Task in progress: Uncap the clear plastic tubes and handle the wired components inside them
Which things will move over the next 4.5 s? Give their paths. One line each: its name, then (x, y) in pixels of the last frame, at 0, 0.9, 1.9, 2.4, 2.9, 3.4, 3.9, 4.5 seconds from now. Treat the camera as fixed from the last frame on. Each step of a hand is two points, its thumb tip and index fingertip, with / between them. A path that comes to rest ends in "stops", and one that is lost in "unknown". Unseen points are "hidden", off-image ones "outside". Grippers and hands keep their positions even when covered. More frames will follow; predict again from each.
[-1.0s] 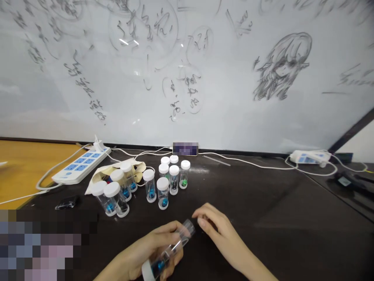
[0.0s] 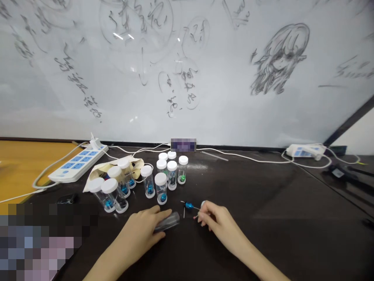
clear plastic tube: (164, 224) (169, 214) (236, 176) (244, 172) stops
clear tube with blue component: (161, 188) (161, 188) (161, 188) (161, 188) (156, 219) (164, 202) (165, 237) (158, 233)
clear tube with green component: (182, 169) (182, 169) (182, 169) (182, 169) (182, 169) (185, 175) (181, 237) (174, 230)
white tube cap: (183, 160) (183, 160) (183, 160) (183, 160) (183, 160) (189, 165) (205, 169) (223, 173)
left hand: (159, 229)/(173, 211) (167, 220)/(178, 207) (170, 217)/(174, 219) (162, 198)/(156, 189) (168, 208)/(162, 212) (177, 198)/(175, 190) (193, 236)/(191, 230) (183, 224)/(182, 219)
right hand: (200, 212)/(201, 220) (193, 223)/(185, 214) (234, 183)/(239, 181) (171, 191)/(172, 179) (187, 160)/(186, 164) (185, 172)/(185, 165) (210, 179)/(205, 188) (210, 180)/(206, 171)

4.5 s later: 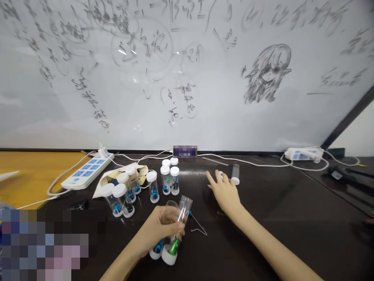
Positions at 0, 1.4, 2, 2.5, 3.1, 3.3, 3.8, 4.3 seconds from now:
clear tube with blue component: (164, 231) (149, 210) (156, 207) stops
clear tube with green component: (178, 230) (154, 217) (161, 216) (161, 217) (161, 221) stops
clear plastic tube: (175, 181) (175, 181) (175, 183) (178, 187) (207, 251) (205, 255) (186, 235) (185, 250)
clear plastic tube: (166, 180) (166, 180) (166, 183) (175, 203) (195, 244) (190, 246) (174, 230) (174, 234)
white tube cap: (165, 169) (165, 169) (161, 170) hidden hidden hidden (273, 172) (273, 172)
black wired component: (175, 185) (175, 185) hidden hidden hidden hidden (176, 255) (169, 264)
left hand: (186, 223)/(185, 220) (158, 208)/(161, 208) (172, 213)/(160, 198) (170, 205)/(166, 192) outside/(220, 273) (206, 280)/(211, 271) (191, 246)/(198, 235) (182, 247)/(201, 252)
right hand: (210, 184)/(206, 175) (180, 182)/(177, 173) (158, 179)/(162, 165) (175, 170)/(174, 163) (204, 198)/(205, 212) (242, 176)/(242, 184) (221, 201)/(210, 208) (211, 242)/(188, 241)

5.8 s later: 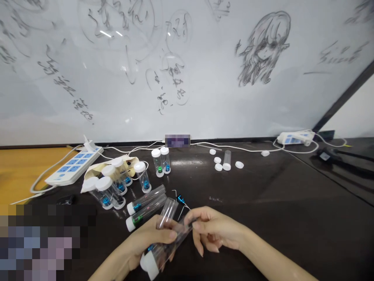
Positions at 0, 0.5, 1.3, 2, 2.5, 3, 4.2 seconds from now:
clear plastic tube: (168, 250) (166, 235) (174, 232) (164, 229) (169, 229) (177, 214) (186, 199)
clear plastic tube: (163, 222) (163, 226) (172, 217) (167, 219) (170, 219) (174, 199) (174, 204)
black wired component: (169, 247) (186, 220) (186, 221) (187, 221) hidden hidden hidden
left hand: (176, 232)/(181, 235) (151, 247)/(155, 240) (186, 237)/(182, 224) (168, 236)/(167, 223) (173, 232)/(174, 219) (160, 206)/(175, 193) (188, 196)/(187, 190)
right hand: (192, 223)/(185, 226) (201, 219)/(201, 219) (193, 212)/(182, 211) (195, 211)/(192, 212) (188, 230)/(179, 225) (192, 211)/(187, 219) (180, 236)/(186, 190)

